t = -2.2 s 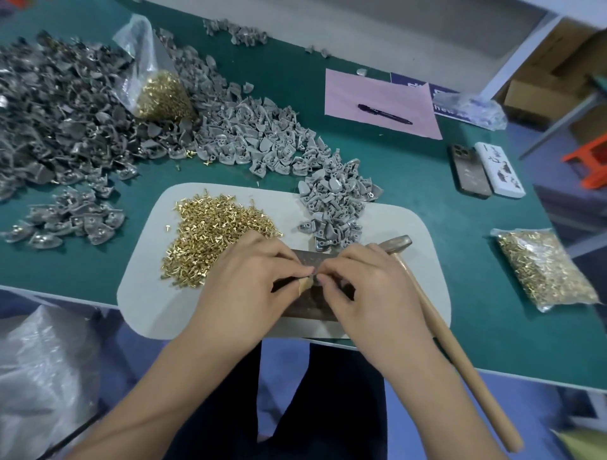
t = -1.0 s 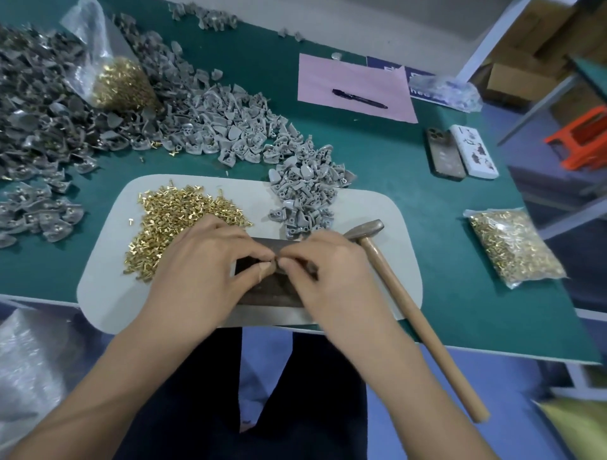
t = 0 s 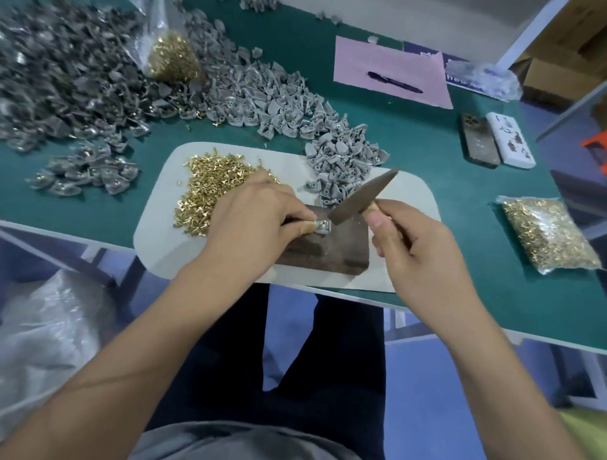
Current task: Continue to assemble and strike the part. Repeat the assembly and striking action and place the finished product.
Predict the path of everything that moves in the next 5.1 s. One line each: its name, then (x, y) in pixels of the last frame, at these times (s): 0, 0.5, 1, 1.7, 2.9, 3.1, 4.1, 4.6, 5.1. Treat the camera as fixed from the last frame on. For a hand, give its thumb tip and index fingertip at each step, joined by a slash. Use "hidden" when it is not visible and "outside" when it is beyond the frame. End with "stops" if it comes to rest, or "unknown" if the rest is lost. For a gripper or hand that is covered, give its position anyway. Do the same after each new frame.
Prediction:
wooden-handled hammer: (403, 242) (401, 233) (460, 288) (449, 289) stops
small gray plastic part: (322, 227) (322, 227) (321, 226) (216, 201) (145, 191) (135, 189) stops
small gray plastic part: hidden hidden hidden hidden hidden hidden (319, 224) (312, 235) (311, 234)
left hand: (321, 225)/(317, 215) (317, 226)/(318, 213) (319, 225)/(316, 215) (210, 212)/(209, 201) (143, 179)/(146, 179) (227, 173)/(233, 173) (312, 228)/(316, 216) (308, 235)/(309, 230) (305, 235)/(309, 230)
right hand: (375, 213)/(364, 229) (374, 207)/(365, 195) (422, 239)/(414, 216) (222, 201)/(222, 201) (174, 163)/(185, 170) (252, 162)/(250, 163) (333, 208)/(334, 216) (318, 233)/(315, 235) (321, 234)/(322, 244)

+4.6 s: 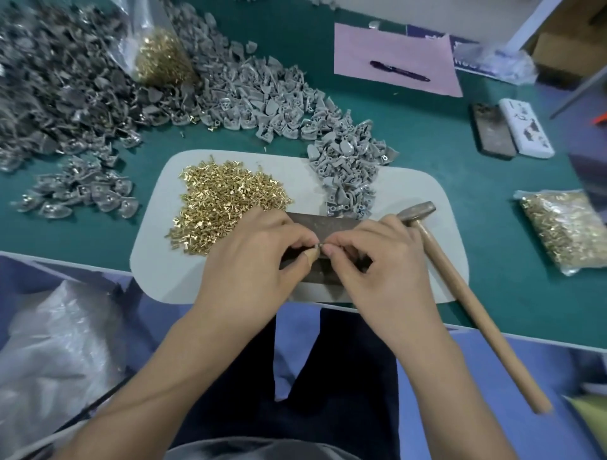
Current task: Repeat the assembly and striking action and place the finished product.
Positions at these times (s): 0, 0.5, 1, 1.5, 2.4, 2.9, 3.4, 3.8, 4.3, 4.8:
wooden-handled hammer: (471, 304) (471, 304) (471, 304) (471, 304) (470, 307) (467, 288) (439, 307) (474, 288) (424, 267) (424, 267)
small gray plastic part: (320, 250) (318, 249) (322, 250) (323, 248) (336, 246) (336, 246) (331, 247) (336, 245) (320, 239) (133, 229)
left hand: (316, 251)/(317, 246) (313, 251)/(317, 244) (315, 250)/(316, 248) (315, 253)/(316, 248) (327, 246)/(326, 244) (328, 246)/(326, 241) (326, 250)/(325, 239) (328, 249)/(325, 240) (304, 244)/(305, 238) (128, 232)/(126, 229)
right hand: (327, 248)/(324, 250) (330, 248)/(331, 260) (331, 250)/(333, 251) (331, 248)/(330, 250) (423, 237)/(433, 234) (397, 236)/(392, 226) (373, 247)/(365, 228) (411, 223)/(406, 204) (345, 222)/(341, 206) (137, 221)/(140, 224)

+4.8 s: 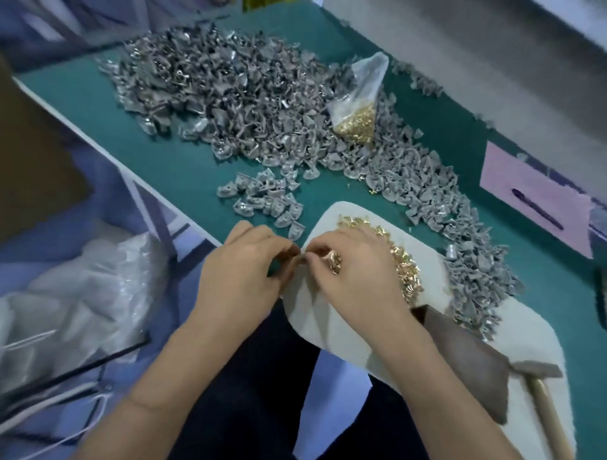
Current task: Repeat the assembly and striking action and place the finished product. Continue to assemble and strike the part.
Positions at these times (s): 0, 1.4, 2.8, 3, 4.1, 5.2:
small gray plastic part: hidden hidden hidden hidden (307, 242) (472, 359)
left hand: (298, 258)/(296, 254) (470, 326)/(465, 307) (384, 270)/(390, 263) (400, 266)/(404, 246) (303, 239)/(308, 234) (474, 359)/(476, 353)
right hand: (309, 253)/(308, 255) (507, 337)/(501, 337) (400, 265)/(413, 265) (389, 252)/(399, 250) (317, 254)/(313, 256) (481, 359)/(474, 356)

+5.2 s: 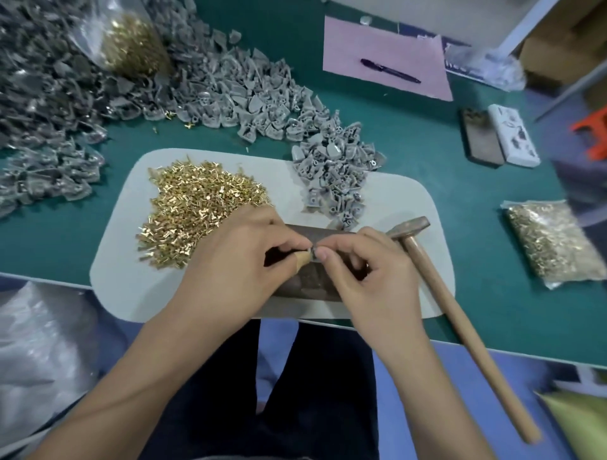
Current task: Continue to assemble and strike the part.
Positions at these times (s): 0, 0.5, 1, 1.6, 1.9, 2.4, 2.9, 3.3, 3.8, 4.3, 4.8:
wooden-handled hammer: (460, 322) (460, 322) (460, 322) (466, 324) (452, 305) (435, 320) (437, 333) (475, 330) (455, 322) stops
small gray plastic part: (314, 254) (315, 254) (315, 254) (329, 254) (328, 253) (325, 254) (323, 256) (326, 253) (244, 223) (87, 217) (84, 210)
left hand: (312, 254)/(314, 247) (311, 254)/(315, 247) (314, 255)/(314, 247) (321, 252)/(323, 249) (322, 254)/(322, 250) (313, 259)/(317, 248) (317, 257)/(317, 247) (318, 255)/(317, 247) (230, 235)/(233, 222) (79, 222)/(77, 219) (136, 253)/(143, 234)
right hand: (323, 250)/(318, 250) (320, 252)/(317, 256) (323, 251)/(318, 252) (416, 251)/(420, 245) (420, 252)/(401, 259) (368, 253)/(364, 263) (370, 254)/(367, 261) (415, 255)/(414, 241) (255, 224)/(244, 217) (73, 205)/(77, 208) (160, 176)/(159, 171)

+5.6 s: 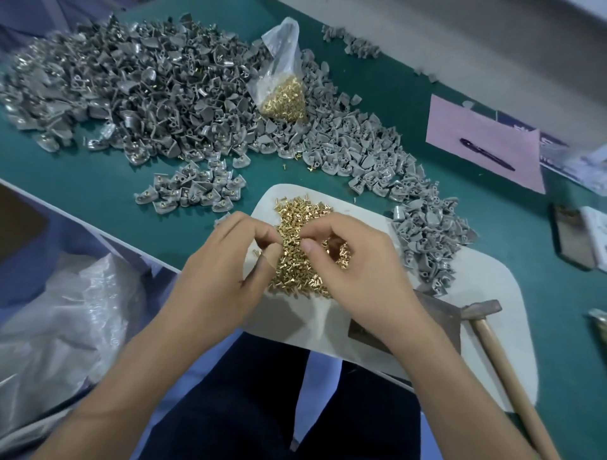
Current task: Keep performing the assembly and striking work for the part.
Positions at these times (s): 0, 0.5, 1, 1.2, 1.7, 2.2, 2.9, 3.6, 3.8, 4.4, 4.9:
wooden-handled hammer: (512, 384) (512, 384) (512, 384) (512, 384) (512, 384) (512, 384) (512, 384) (512, 384) (512, 384) (539, 434) (577, 378)
small gray plastic part: hidden hidden (419, 248) (420, 250) (416, 311) (403, 311) (402, 312) (413, 310) (411, 306) (418, 306) (419, 308)
left hand: (275, 247)/(279, 247) (419, 263)/(424, 269) (415, 257)/(415, 244) (415, 262)/(420, 247) (415, 306)/(404, 304) (391, 310)/(397, 307) (398, 313)/(392, 309) (399, 311)/(396, 307) (391, 306)/(390, 312) (402, 308)/(399, 307) (407, 307)/(404, 305)
right hand: (308, 243)/(302, 238) (445, 278)/(448, 278) (490, 298)/(493, 305) (485, 301)/(490, 307) (442, 316)/(445, 317) (408, 312)/(407, 312) (405, 310)/(405, 309) (501, 339)/(505, 331) (475, 350)/(472, 336) (484, 352)/(498, 340) (545, 348)/(534, 357)

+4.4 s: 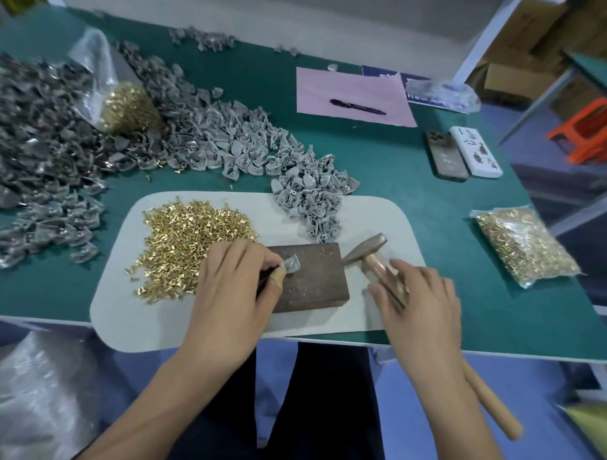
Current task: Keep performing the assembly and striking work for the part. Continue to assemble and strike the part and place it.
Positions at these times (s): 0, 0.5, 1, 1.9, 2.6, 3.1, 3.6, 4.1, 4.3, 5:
wooden-handled hammer: (432, 334) (413, 273) (372, 277) (408, 291) (416, 301) stops
small gray plastic part: (291, 264) (292, 265) (294, 268) (294, 268) (293, 267) (290, 269) (104, 260) (79, 244) (83, 244) hidden
left hand: (278, 271)/(276, 271) (281, 269)/(278, 267) (286, 271)/(284, 268) (287, 267)/(285, 261) (283, 265)/(283, 258) (273, 268)/(276, 260) (98, 276)/(95, 259) (72, 258)/(70, 250) (75, 262)/(77, 255) (125, 243)/(129, 249)
right hand: (377, 282)/(389, 267) (387, 258)/(388, 269) (352, 252)/(342, 231) (386, 252)/(380, 246) (343, 265)/(336, 265) (308, 269)/(308, 253) (106, 257)/(102, 252) (83, 241)/(81, 239) (130, 222)/(117, 224) (151, 252)/(138, 237)

